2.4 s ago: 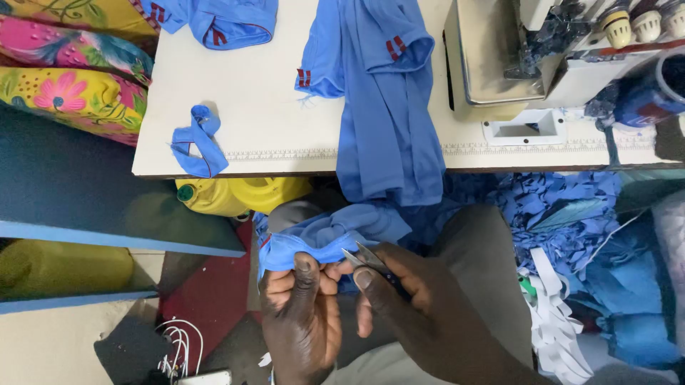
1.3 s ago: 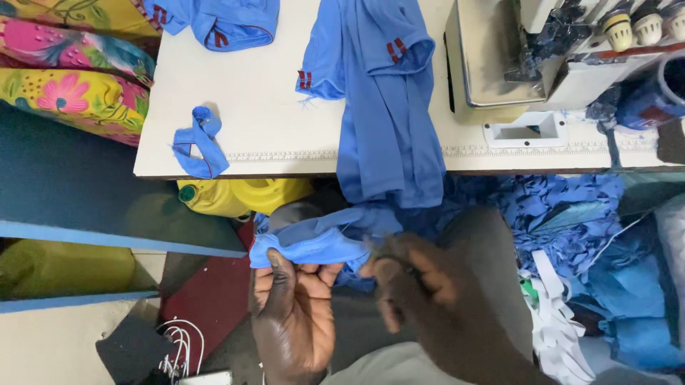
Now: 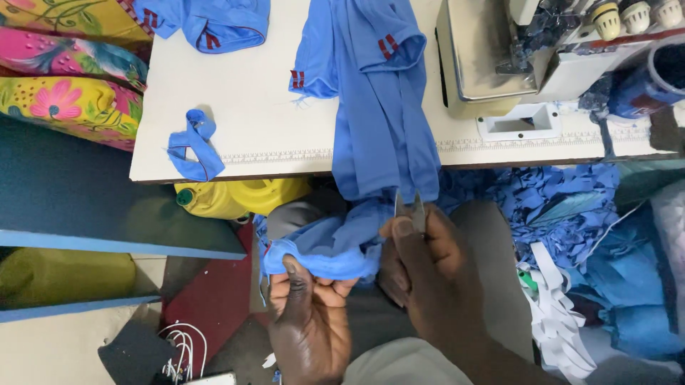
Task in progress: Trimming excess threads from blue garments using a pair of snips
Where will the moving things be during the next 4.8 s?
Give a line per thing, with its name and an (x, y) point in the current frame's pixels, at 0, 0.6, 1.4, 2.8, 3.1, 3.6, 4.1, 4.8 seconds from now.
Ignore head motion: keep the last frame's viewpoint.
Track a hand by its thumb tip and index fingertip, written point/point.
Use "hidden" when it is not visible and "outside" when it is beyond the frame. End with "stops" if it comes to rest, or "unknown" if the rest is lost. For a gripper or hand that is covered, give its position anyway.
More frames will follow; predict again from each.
blue garment: (332, 244) (360, 232) (350, 230) (350, 231) (352, 230) (354, 228) (356, 227) (350, 231)
metal thread snips: (410, 214) (359, 260) (368, 259) (388, 247) (371, 258) (378, 243) (373, 253) (413, 223)
left hand: (291, 264)/(299, 242) (331, 255)/(336, 243) (315, 253)/(343, 266) (317, 259)/(335, 239) (323, 261)/(347, 265) (327, 260)/(357, 250) (322, 254)/(356, 268) (316, 255)/(336, 238)
right hand: (403, 221)/(382, 241) (344, 269)/(355, 285) (359, 267)/(362, 300) (383, 252)/(379, 288) (363, 268)/(344, 284) (372, 254)/(358, 276) (362, 266)/(370, 301) (407, 231)/(391, 254)

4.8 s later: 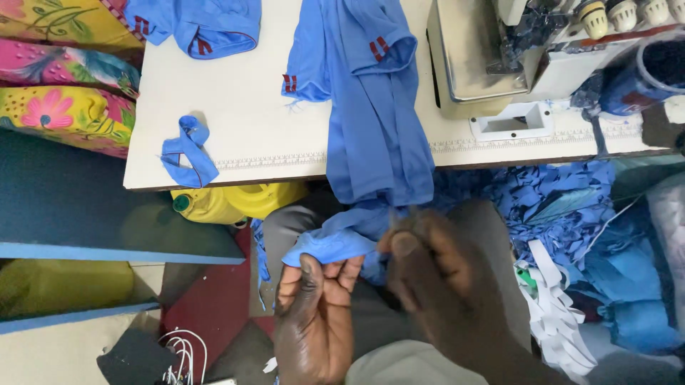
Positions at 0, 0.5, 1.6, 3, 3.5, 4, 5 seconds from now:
metal thread snips: (405, 227) (368, 263) (381, 246) (369, 252) (374, 256) (370, 259) (354, 267)
left hand: (308, 261)/(328, 243) (301, 259)/(305, 244) (314, 261)/(327, 246) (303, 256)/(323, 243) (294, 255)/(305, 235) (293, 256)/(307, 244) (319, 257)/(325, 240)
right hand: (398, 236)/(383, 259) (357, 274)/(370, 310) (377, 254)/(369, 285) (357, 264)/(370, 298) (360, 268)/(370, 299) (359, 269)/(366, 302) (346, 281)/(351, 305)

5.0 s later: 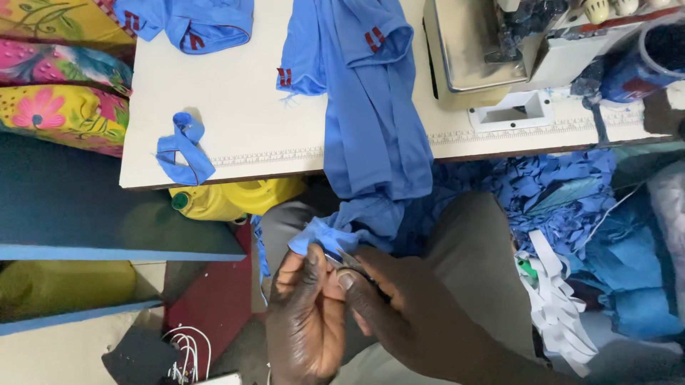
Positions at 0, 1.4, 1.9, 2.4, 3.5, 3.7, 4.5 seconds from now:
blue garment: (349, 226) (349, 226) (345, 228) (346, 229) (338, 242) (337, 236) (343, 228)
metal thread snips: (351, 264) (364, 256) (373, 257) (369, 262) (509, 163) (482, 195) (373, 250)
left hand: (316, 254)/(322, 236) (313, 254)/(345, 254) (308, 257)/(307, 235) (307, 260)/(306, 253) (289, 261)/(293, 248) (290, 252)/(293, 247) (301, 249)/(310, 247)
right hand: (343, 279)/(349, 302) (352, 268)/(365, 303) (366, 268)/(358, 294) (357, 271)/(373, 316) (508, 161)/(482, 194) (469, 206)/(450, 221) (364, 262)/(376, 297)

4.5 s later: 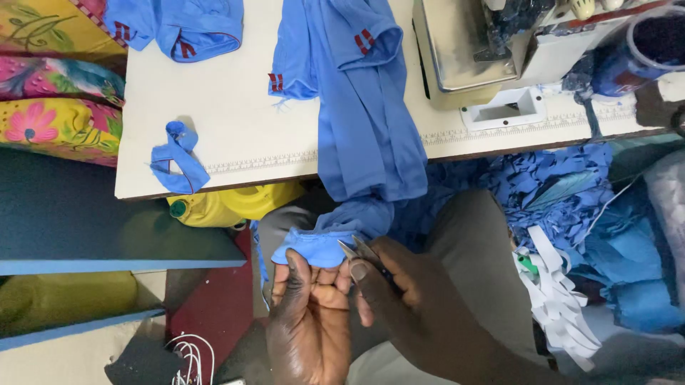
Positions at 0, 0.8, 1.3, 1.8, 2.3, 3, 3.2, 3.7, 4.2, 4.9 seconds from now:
blue garment: (336, 233) (346, 240) (337, 244) (346, 252) (336, 237) (342, 235) (343, 235) (339, 240) (328, 245) (338, 239)
metal thread snips: (364, 256) (396, 209) (387, 233) (394, 212) (363, 267) (362, 267) (362, 262) (370, 247) (391, 242) (366, 267)
left hand: (294, 256)/(302, 254) (314, 266)/(322, 237) (303, 257)/(308, 237) (320, 260)/(329, 261) (303, 260)/(313, 261) (303, 261)/(308, 238) (308, 263)/(319, 247) (327, 270)/(342, 271) (291, 264)/(300, 260) (294, 260)/(314, 260)
right hand: (355, 269)/(369, 303) (389, 217)/(377, 244) (363, 247)/(364, 251) (372, 221)/(361, 215) (356, 278)/(367, 304) (352, 277)/(363, 310) (354, 277)/(368, 305) (361, 259)/(372, 296) (393, 262)/(373, 271) (358, 278)/(370, 313)

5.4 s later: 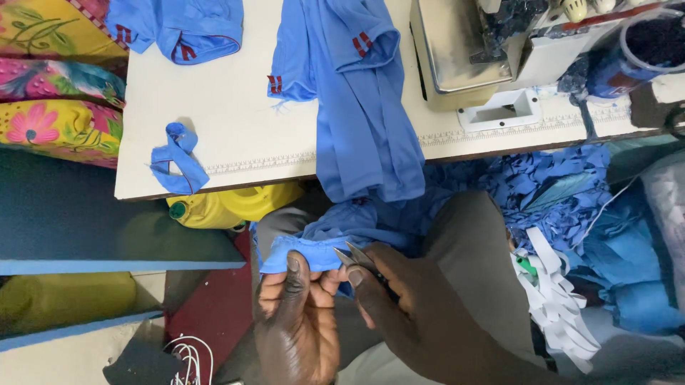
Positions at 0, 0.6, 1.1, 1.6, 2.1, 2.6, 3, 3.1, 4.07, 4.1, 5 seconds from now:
metal thread snips: (361, 262) (368, 254) (362, 265) (364, 258) (366, 240) (372, 257) (375, 261) (379, 258) (360, 271) (361, 271) (370, 274)
left hand: (295, 258)/(315, 250) (309, 262)/(316, 246) (301, 262)/(320, 259) (317, 264)/(357, 277) (318, 265)/(333, 239) (311, 259)/(327, 244) (321, 259)/(347, 255) (322, 260)/(342, 244) (309, 258)/(325, 275) (308, 257)/(325, 275) (294, 257)/(309, 259)
right hand: (351, 274)/(362, 308) (361, 264)/(361, 296) (352, 273)/(355, 308) (355, 266)/(356, 301) (363, 247)/(364, 278) (382, 233)/(349, 278) (371, 238)/(378, 286) (373, 234)/(390, 286) (367, 249)/(379, 308) (367, 248)/(384, 308) (377, 251)/(371, 311)

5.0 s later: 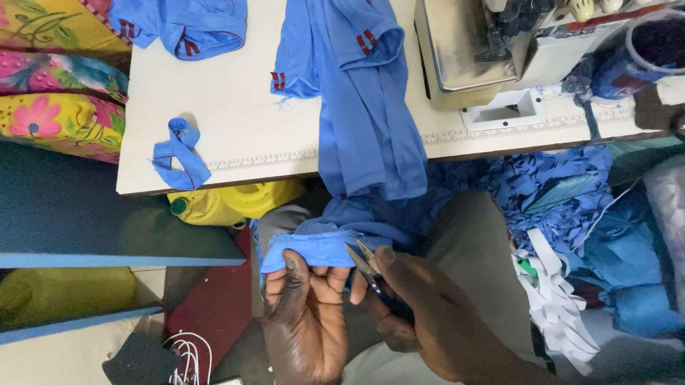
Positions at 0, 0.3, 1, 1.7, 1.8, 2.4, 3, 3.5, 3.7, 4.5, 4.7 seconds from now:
metal thread snips: (370, 272) (370, 271) (370, 269) (361, 258) (355, 261) (396, 235) (364, 274) (363, 273) (365, 271) (364, 279) (361, 279)
left hand: (294, 254)/(310, 256) (293, 253)/(310, 268) (297, 252)/(311, 267) (315, 251)/(321, 262) (320, 255)/(314, 237) (335, 258)/(342, 252) (321, 257)/(325, 265) (321, 258)/(324, 265) (324, 259)/(330, 265) (321, 259)/(327, 262) (323, 259)/(322, 271)
right hand: (378, 249)/(371, 309) (379, 248)/(360, 304) (374, 249)/(386, 315) (372, 250)/(360, 297) (366, 261)/(357, 304) (384, 261)/(368, 242) (377, 257)/(344, 300) (369, 254)/(365, 312) (372, 255)/(383, 323) stops

